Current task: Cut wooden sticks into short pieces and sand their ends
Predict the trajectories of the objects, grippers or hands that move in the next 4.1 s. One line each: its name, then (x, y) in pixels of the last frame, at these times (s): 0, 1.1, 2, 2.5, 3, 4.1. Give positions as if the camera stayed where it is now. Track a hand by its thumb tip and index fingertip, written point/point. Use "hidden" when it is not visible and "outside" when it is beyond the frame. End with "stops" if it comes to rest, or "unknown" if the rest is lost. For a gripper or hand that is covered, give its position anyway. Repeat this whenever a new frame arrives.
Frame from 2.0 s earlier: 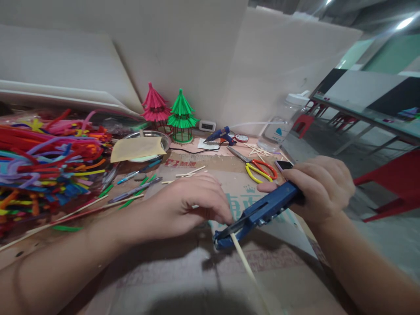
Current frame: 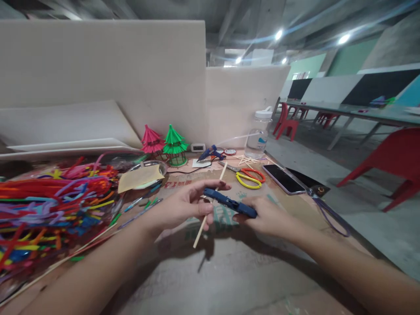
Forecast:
blue cutting pliers: (231, 203) (236, 203) (225, 216) (233, 208) (244, 182) (231, 163)
long wooden stick: (211, 205) (202, 188) hidden hidden hidden hidden
left hand: (217, 210)/(226, 187) (212, 197)/(217, 180) (200, 185)/(206, 177) (206, 206)/(208, 199) (208, 206)/(208, 200) (221, 203)/(218, 211)
right hand: (234, 218)/(244, 221) (240, 214)/(243, 212) (235, 232)/(237, 202) (234, 230)/(239, 194) (237, 180)/(238, 181) (229, 174)/(234, 164)

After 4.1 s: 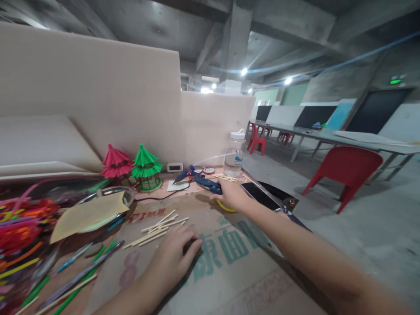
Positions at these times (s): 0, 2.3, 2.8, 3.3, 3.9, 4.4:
blue cutting pliers: (211, 186) (224, 197) stops
bunch of short wooden sticks: (230, 178) (221, 178) (220, 176) (220, 177) (227, 174) (227, 175)
right hand: (210, 199)/(215, 187) (220, 185)/(220, 180) (218, 181)/(219, 176) (222, 182)/(222, 177) (227, 182)/(228, 178) (228, 180)/(229, 176)

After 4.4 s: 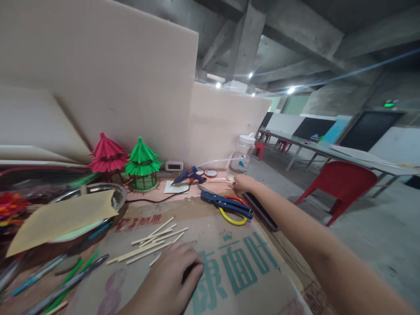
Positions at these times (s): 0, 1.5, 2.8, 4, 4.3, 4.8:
bunch of short wooden sticks: (231, 180) (226, 182) hidden (216, 250) (217, 257) (221, 241)
left hand: (201, 264)/(202, 276) (200, 266)/(202, 276) (200, 267)/(202, 276) (202, 254)/(206, 245) (203, 255)/(208, 246) (219, 276)/(210, 279)

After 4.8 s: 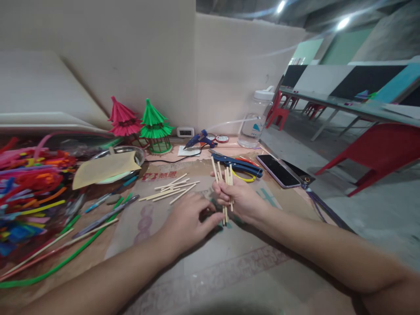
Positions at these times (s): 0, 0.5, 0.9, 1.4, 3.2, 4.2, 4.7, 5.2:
bunch of short wooden sticks: (224, 186) (233, 171) (219, 186) (247, 145) hidden (239, 151) stops
left hand: (221, 212)/(214, 214) (214, 201)/(211, 216) (212, 198)/(214, 207) (209, 203)/(213, 203) (209, 206)/(212, 211) stops
right hand: (214, 185)/(210, 178) (223, 166)/(223, 168) (207, 186)/(207, 198) (241, 149)/(243, 148) unknown

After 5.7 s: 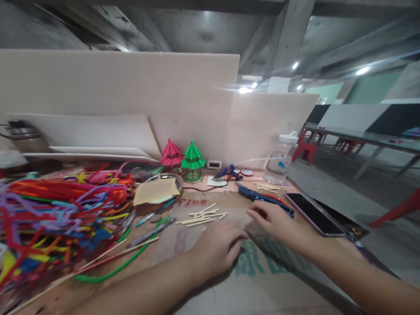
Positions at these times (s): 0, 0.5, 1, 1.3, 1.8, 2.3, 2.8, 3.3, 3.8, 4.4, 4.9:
yellow sandpaper sheet: (156, 191) (156, 191) (156, 191) (156, 191) (156, 191) (156, 191) (156, 191) (156, 191) (156, 191) (156, 191) (168, 187)
pile of cut wooden sticks: (201, 216) (201, 216) (201, 216) (201, 216) (201, 216) (201, 216) (215, 219) (206, 204) (204, 211) (209, 217) (191, 216)
tiny wooden offcut: hidden hidden (289, 173) (285, 171) (291, 195) hidden hidden hidden hidden hidden hidden
left hand: (238, 238)/(243, 237) (218, 220)/(212, 209) (214, 216)/(208, 207) (214, 215)/(209, 209) (212, 214)/(211, 209) (215, 217)/(213, 211) (213, 220)/(212, 211) (211, 207)/(210, 201) (218, 200)/(218, 195) (213, 210)/(212, 201) (176, 192)/(175, 181)
right hand: (249, 208)/(251, 215) (242, 213)/(241, 212) (283, 181)/(284, 178) (281, 172)/(279, 171) (290, 203)/(285, 205) (400, 188)/(351, 185) (227, 213)/(224, 215) (229, 214)/(224, 215) (219, 236)/(218, 237) (226, 226)/(223, 229) (221, 234)/(222, 231)

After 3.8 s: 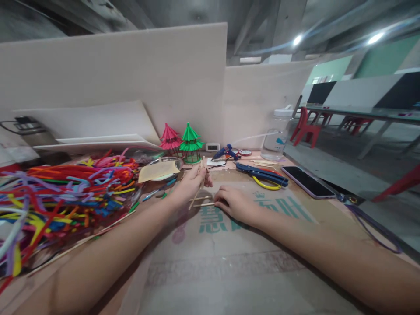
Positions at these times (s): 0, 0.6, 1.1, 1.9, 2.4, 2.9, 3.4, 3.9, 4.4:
yellow sandpaper sheet: (159, 170) (159, 170) (168, 168) (173, 164) (214, 182) (242, 224) (243, 225) (242, 225) (239, 225)
pile of cut wooden sticks: (200, 181) (207, 190) (190, 190) stops
short wooden stick: hidden hidden hidden hidden hidden (205, 195) (240, 180) (239, 197) (236, 199)
left hand: (213, 173)/(214, 170) (210, 184)/(210, 177) (174, 170)/(173, 161) (174, 171)/(171, 169) (218, 202)/(229, 196) (243, 250)/(243, 241) (237, 241)/(245, 230) (236, 244)/(235, 238) (207, 202)/(206, 196)
right hand: (216, 204)/(215, 205) (222, 196)/(220, 199) (218, 203)/(219, 200) (216, 191)/(215, 191) (232, 174)/(230, 178) (216, 190)/(216, 195) (238, 179)/(241, 187) (231, 199)/(235, 205) (230, 201)/(234, 211)

